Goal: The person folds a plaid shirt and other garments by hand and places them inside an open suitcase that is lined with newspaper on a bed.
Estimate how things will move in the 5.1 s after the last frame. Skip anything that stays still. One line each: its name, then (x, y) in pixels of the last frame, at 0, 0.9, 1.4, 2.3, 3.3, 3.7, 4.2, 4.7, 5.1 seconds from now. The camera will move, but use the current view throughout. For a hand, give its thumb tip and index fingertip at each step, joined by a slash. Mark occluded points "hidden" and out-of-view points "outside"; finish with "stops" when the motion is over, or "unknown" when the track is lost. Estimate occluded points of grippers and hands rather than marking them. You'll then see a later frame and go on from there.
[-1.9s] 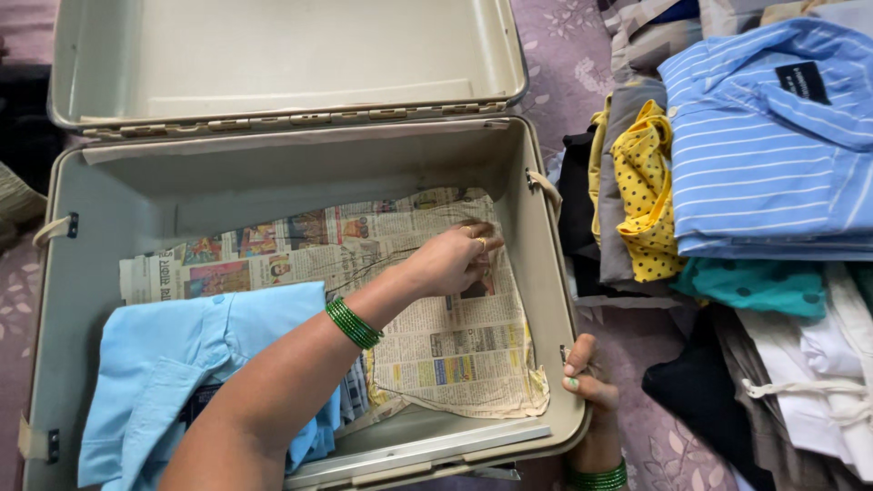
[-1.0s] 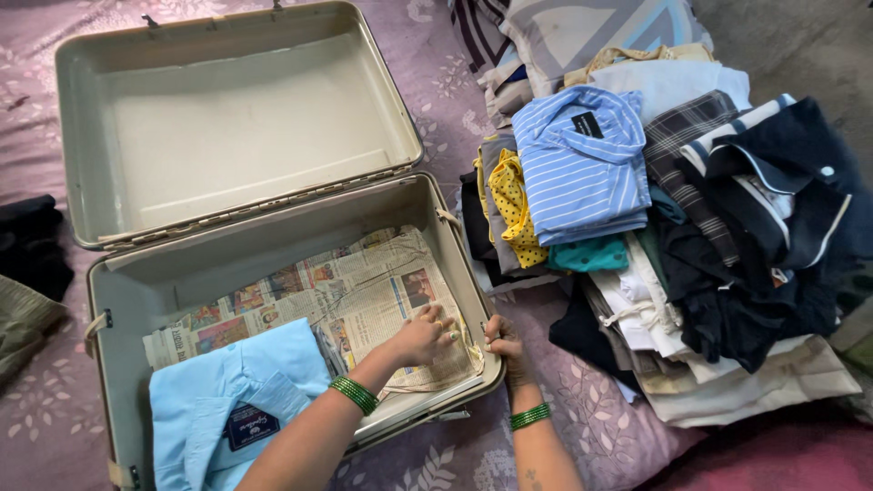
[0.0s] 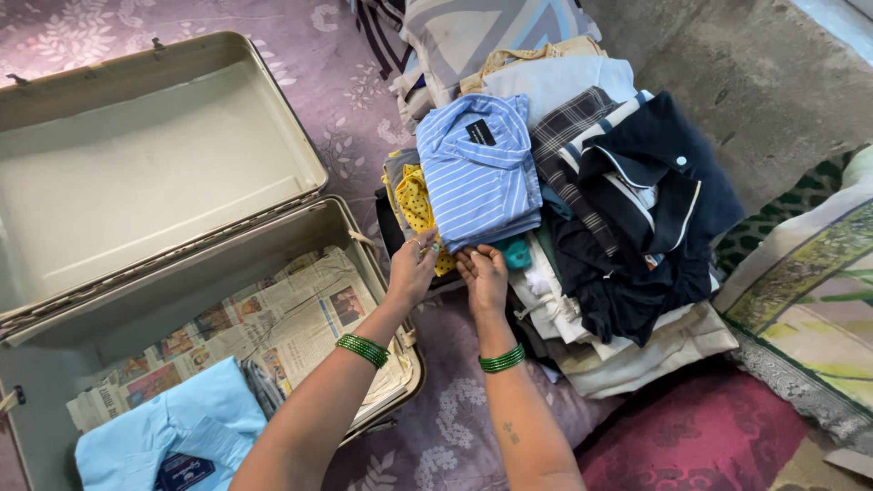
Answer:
blue striped shirt: (479, 170) (469, 179) (443, 249) (250, 353) (164, 441) (117, 461) (145, 446) (148, 447) (137, 454)
left hand: (434, 248)/(434, 228) (445, 202)/(448, 202) (396, 271)/(409, 249) (126, 423)/(154, 407) (40, 467)/(31, 435) (132, 466)/(83, 427) (155, 473)/(105, 437) (148, 461)/(114, 431) (146, 472)/(115, 458)
right hand: (476, 253)/(480, 246) (458, 254)/(448, 248) (494, 230)/(461, 222) (338, 287)/(281, 286) (221, 421)/(229, 371) (150, 490)/(107, 429) outside/(119, 453) (172, 487)/(132, 425) (205, 422)/(189, 390)

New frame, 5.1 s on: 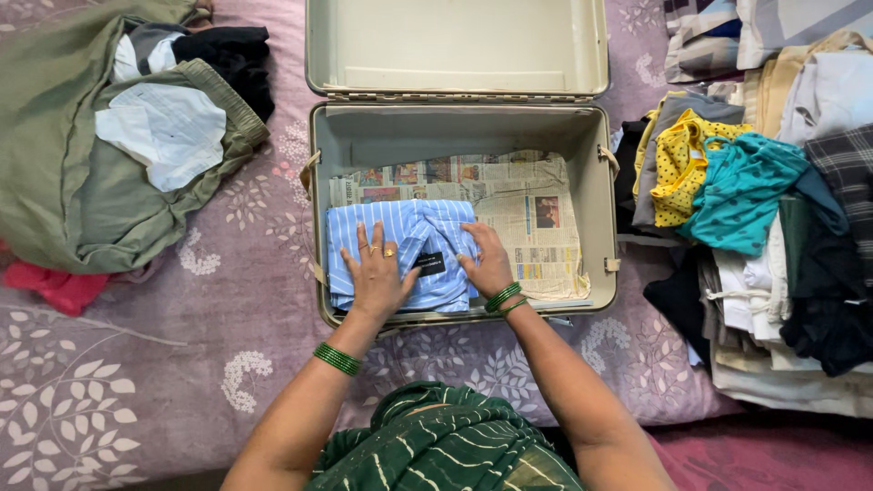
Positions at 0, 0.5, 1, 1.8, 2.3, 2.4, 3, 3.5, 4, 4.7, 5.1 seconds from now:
blue striped shirt: (405, 252) (409, 250) (404, 250) (385, 257) stops
teal dotted garment: (742, 191) (742, 191) (742, 191) (742, 191) (742, 191) (742, 191) (732, 194) (767, 194) (742, 170) (535, 230) (528, 257)
left hand: (410, 269)/(391, 246) (382, 259)/(384, 227) (405, 274)/(394, 234) (598, 266)/(607, 242) (688, 284)/(702, 261) (693, 282)/(705, 258) (709, 272)/(713, 250) (723, 254)/(726, 239) (676, 168)/(702, 183) (471, 208)/(460, 194) (470, 253)/(481, 219)
right hand: (461, 256)/(463, 224) (416, 313)/(395, 263) (420, 312)/(396, 264) (645, 239)/(647, 228) (713, 265)/(735, 261) (711, 260)/(735, 260) (744, 239)/(749, 245) (787, 228)/(790, 226) (731, 219)/(740, 189) (608, 257)/(596, 257) (575, 278)/(564, 278)

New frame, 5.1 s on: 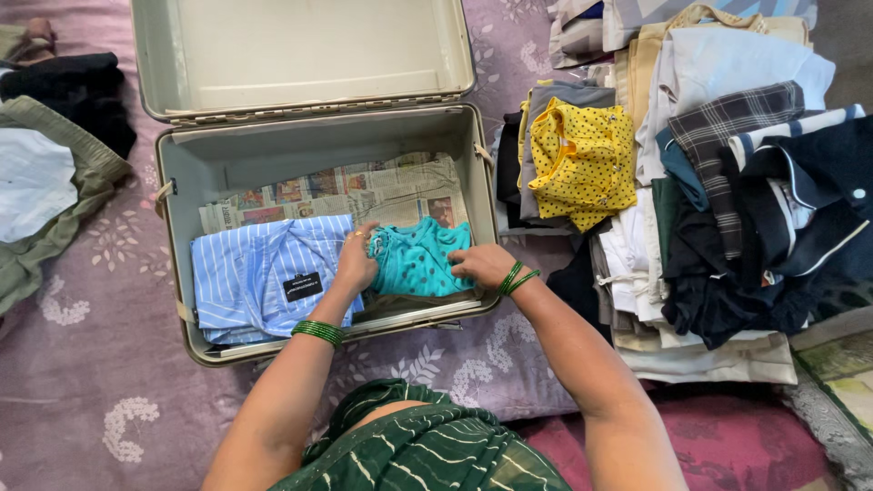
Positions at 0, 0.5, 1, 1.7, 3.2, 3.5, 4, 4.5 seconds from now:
teal dotted garment: (419, 259) (421, 254) (416, 254) (365, 267) stops
yellow polka-dot garment: (582, 161) (582, 161) (582, 161) (582, 161) (602, 148) (597, 157) (435, 232) (417, 258)
left hand: (368, 261)/(375, 225) (405, 277)/(415, 248) (404, 287)/(412, 249) (514, 229)/(519, 217) (526, 217)/(532, 209) (503, 199)/(520, 200) (386, 213)/(386, 191) (400, 276)/(371, 221)
right hand: (471, 273)/(461, 275) (446, 273)/(426, 255) (451, 265)/(434, 237) (556, 212)/(540, 214) (612, 169)/(604, 156) (605, 178)/(606, 152) (460, 249)/(457, 224) (454, 271)/(467, 217)

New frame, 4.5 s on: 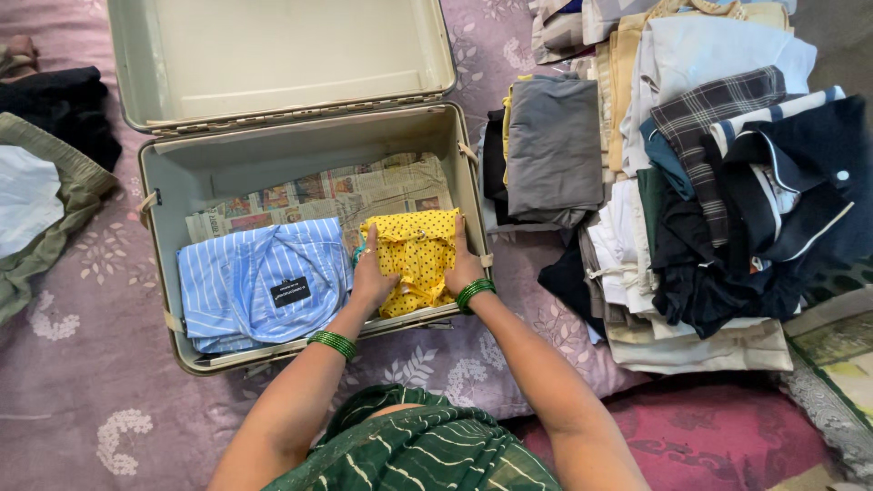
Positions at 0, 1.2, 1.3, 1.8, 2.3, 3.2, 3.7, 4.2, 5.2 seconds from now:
folded navy polo shirt bundle: (788, 177) (788, 177) (788, 177) (788, 177) (788, 177) (764, 180) (764, 182) (766, 181) (789, 220)
left hand: (398, 277)/(367, 223) (427, 308)/(421, 240) (429, 308)/(421, 239) (429, 298)/(421, 235) (557, 264)/(570, 211) (696, 279)/(744, 228) (707, 280)/(748, 232) (710, 278)/(748, 229) (681, 230)/(649, 156)
right hand: (452, 269)/(462, 215) (443, 302)/(419, 245) (443, 302)/(419, 244) (439, 276)/(433, 238) (646, 202)/(646, 191) (853, 198)/outside (844, 189)/(870, 180) (823, 190)/(866, 190) (819, 231)/(856, 211)

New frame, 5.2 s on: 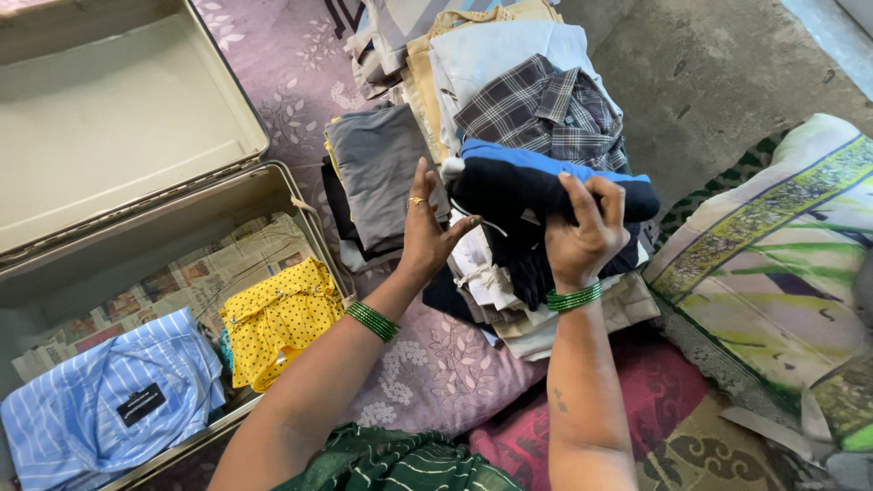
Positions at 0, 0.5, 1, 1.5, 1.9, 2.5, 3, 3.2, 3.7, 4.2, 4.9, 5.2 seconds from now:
folded navy polo shirt bundle: (548, 188) (436, 250) (317, 284) (189, 298) (180, 288) (202, 269) (205, 257) (209, 255) (222, 257) (212, 253) (180, 262) (94, 336)
left hand: (476, 222)/(421, 162) (376, 251)/(369, 218) (287, 320)/(285, 292) (147, 331)/(157, 282) (114, 317)/(142, 295) (157, 283)/(173, 282) (181, 270)/(188, 269) (184, 269)/(188, 269) (207, 279)/(189, 277) (201, 273)/(184, 273) (133, 285)/(139, 268) (46, 378)/(50, 344)
right hand: (559, 195)/(565, 173) (451, 258)/(444, 252) (341, 276)/(331, 255) (224, 272)/(247, 208) (253, 243)/(248, 234) (250, 249)/(248, 218) (254, 234)/(223, 219) (257, 233)/(230, 223) (252, 239)/(250, 222) (248, 241)/(234, 215) (243, 248)/(227, 220) (165, 316)/(143, 285)

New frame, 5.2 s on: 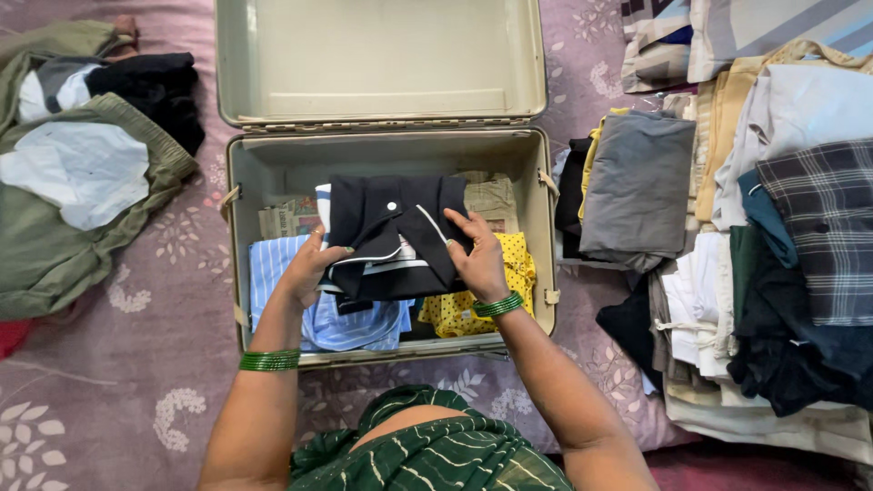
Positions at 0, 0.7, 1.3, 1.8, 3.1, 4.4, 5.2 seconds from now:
folded navy polo shirt bundle: (394, 236) (319, 298) (321, 296) (328, 287) stops
gray plaid shirt: (828, 229) (828, 229) (828, 229) (828, 229) (828, 229) (828, 229) (866, 229)
left hand: (347, 252)/(344, 220) (272, 329)/(260, 288) (335, 306)/(315, 260) (339, 300)/(325, 257) (466, 301)/(489, 257) (721, 320)/(768, 292) (710, 318)/(757, 284)
right hand: (451, 245)/(448, 211) (383, 311)/(367, 279) (329, 334)/(323, 275) (329, 326)/(325, 271) (461, 304)/(460, 263) (789, 262)/(779, 253) (840, 239)/(814, 233)

